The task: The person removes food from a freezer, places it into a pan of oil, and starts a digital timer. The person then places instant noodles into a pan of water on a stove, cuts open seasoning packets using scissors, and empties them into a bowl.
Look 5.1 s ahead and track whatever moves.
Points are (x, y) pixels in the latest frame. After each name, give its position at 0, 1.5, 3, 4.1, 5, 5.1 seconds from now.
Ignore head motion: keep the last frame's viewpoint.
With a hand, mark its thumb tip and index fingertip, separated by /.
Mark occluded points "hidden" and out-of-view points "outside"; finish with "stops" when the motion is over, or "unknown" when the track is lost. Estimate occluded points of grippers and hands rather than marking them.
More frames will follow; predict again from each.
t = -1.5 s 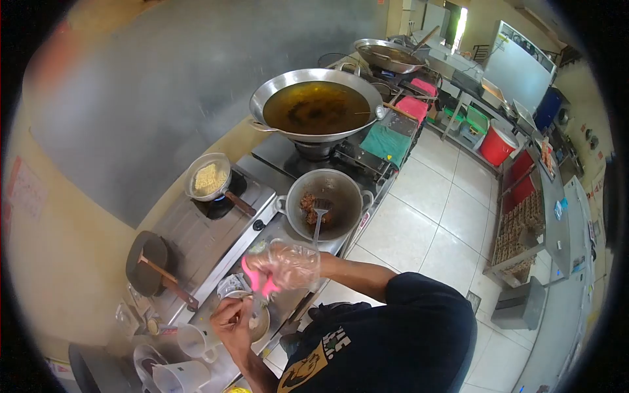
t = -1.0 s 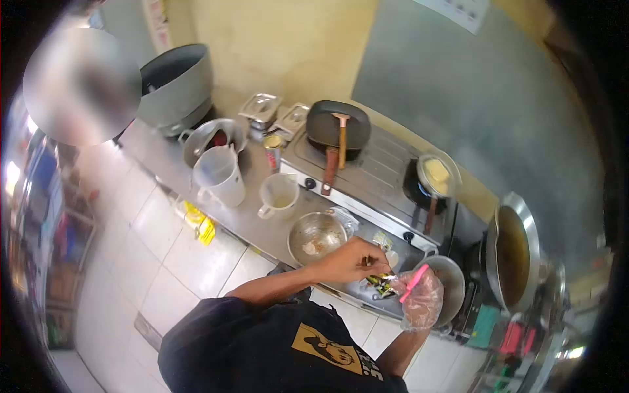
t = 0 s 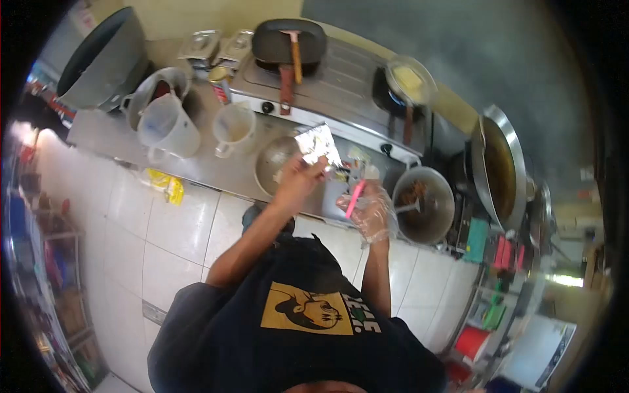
pink-handled scissors: (358, 190) (358, 200) (363, 207) (362, 198) (392, 227) (391, 224)
silver seasoning powder packet: (317, 146) (352, 172) (291, 164) (283, 155) hidden hidden
left hand: (323, 159)/(324, 154) (353, 188)/(353, 184) (290, 162)/(289, 161) (289, 159)/(285, 157) (342, 167)/(341, 157) (339, 166)/(338, 157)
right hand: (349, 193)/(366, 184) (352, 194)/(350, 200) (368, 204)/(357, 220) (356, 193)/(347, 196) (389, 224)/(380, 221) (388, 221)/(380, 219)

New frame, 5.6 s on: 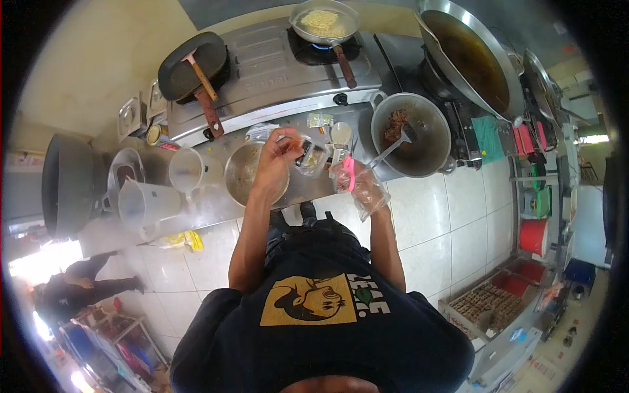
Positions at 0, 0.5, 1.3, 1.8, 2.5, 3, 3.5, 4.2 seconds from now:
pink-handled scissors: (351, 164) (319, 185) (314, 179) (319, 177) (320, 186) (321, 186) (320, 169) (311, 164)
clear sauce and oil sachet strip: (307, 154) (276, 147) (276, 150) (278, 149) (284, 164) (291, 171) (294, 162) (267, 159)
left hand: (301, 149)/(297, 131) (283, 135)/(261, 107) (270, 127)/(268, 109) (264, 118)/(277, 114) (281, 129)/(291, 126) (286, 135)/(294, 132) (294, 133)/(298, 131) (260, 144)/(263, 143)
right hand: (343, 177)/(337, 167) (315, 201)/(318, 197) (312, 202)/(317, 198) (315, 202)/(329, 192) (316, 215)/(335, 203) (315, 216)/(336, 202) (316, 194)/(324, 188) (305, 174)/(322, 172)

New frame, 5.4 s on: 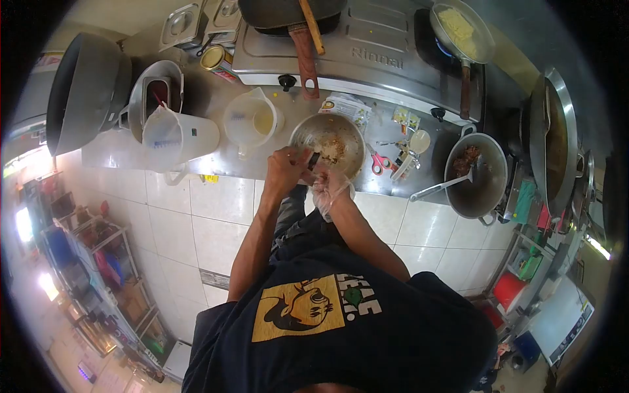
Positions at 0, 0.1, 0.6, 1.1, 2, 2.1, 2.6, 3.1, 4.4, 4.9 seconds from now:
clear sauce and oil sachet strip: (314, 160) (314, 159) (323, 153) (322, 151) (327, 150) (327, 151) (327, 152) (333, 159) hidden hidden
clear sauce and oil sachet strip: (403, 163) (403, 163) (403, 163) (403, 163) (403, 163) (403, 163) (403, 163) (403, 163) (410, 160) (408, 147)
left hand: (308, 161)/(299, 154) (306, 161)/(300, 154) (310, 163)/(310, 163) (312, 162)/(312, 162) (317, 161)/(318, 161) (320, 162)/(320, 161) (321, 162)/(319, 165) (321, 152)/(313, 144) (407, 163)/(415, 152) (407, 154)/(407, 145)
right hand: (318, 165)/(321, 168) (319, 161)/(322, 166) (318, 159)/(313, 160) (318, 153)/(312, 154) (320, 149)/(315, 151) (319, 150)/(314, 152) (321, 153)/(319, 153) (334, 168)/(340, 167) (404, 182)/(413, 179) (411, 175)/(424, 168)

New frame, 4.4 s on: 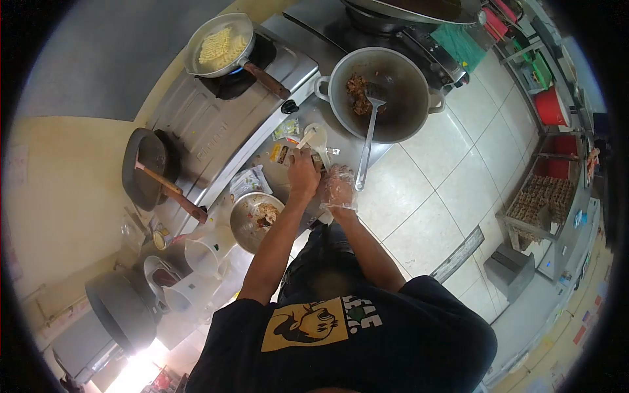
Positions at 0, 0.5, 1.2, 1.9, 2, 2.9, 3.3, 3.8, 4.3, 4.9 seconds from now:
pink-handled scissors: (309, 181) (309, 181) (309, 181) (300, 176) (298, 175) (287, 223) (284, 223) (286, 212) (294, 200) (304, 204)
clear sauce and oil sachet strip: (316, 160) (301, 157) (245, 222) (204, 308) (197, 320) (205, 253) (210, 250) (209, 252) (217, 244) (242, 253)
left hand: (315, 166)/(310, 153) (305, 162)/(297, 158) (245, 231)/(241, 224) (207, 316)/(195, 311) (201, 327)/(187, 321) (202, 255)/(188, 241) (208, 254)/(195, 238) (206, 256)/(191, 241) (214, 248)/(199, 229) (201, 255)/(198, 242)
right hand: (327, 182)/(331, 171) (325, 172)/(327, 155) (279, 195)/(282, 191) (306, 185)/(306, 178) (306, 183)/(307, 176) (302, 267)/(305, 246) (305, 272)/(305, 246) (305, 264)/(314, 235) (311, 252)/(329, 223) (320, 260)/(339, 225)

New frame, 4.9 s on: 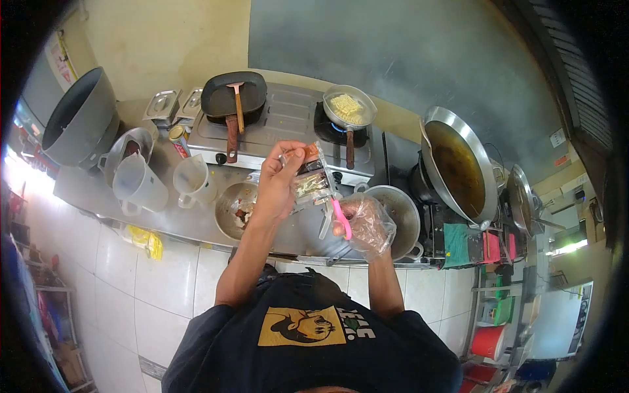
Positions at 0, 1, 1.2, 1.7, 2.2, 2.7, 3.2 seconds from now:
pink-handled scissors: (336, 204) (335, 212) (336, 209) (337, 211) (332, 205) (326, 207) (304, 225)
clear sauce and oil sachet strip: (310, 177) (308, 187) (312, 186) (314, 193) (313, 199) (298, 204) (249, 208)
left hand: (299, 150)/(303, 146) (305, 163)/(310, 158) (309, 165)/(314, 160) (315, 173)/(318, 170) (316, 182)/(318, 177) (301, 188)/(304, 185) (247, 206)/(245, 200)
right hand: (325, 230)/(345, 229) (325, 237)/(345, 235) (328, 234)/(349, 233) (329, 232)/(347, 233) (327, 225)/(337, 228) (327, 214)/(318, 217) (304, 232)/(311, 234)

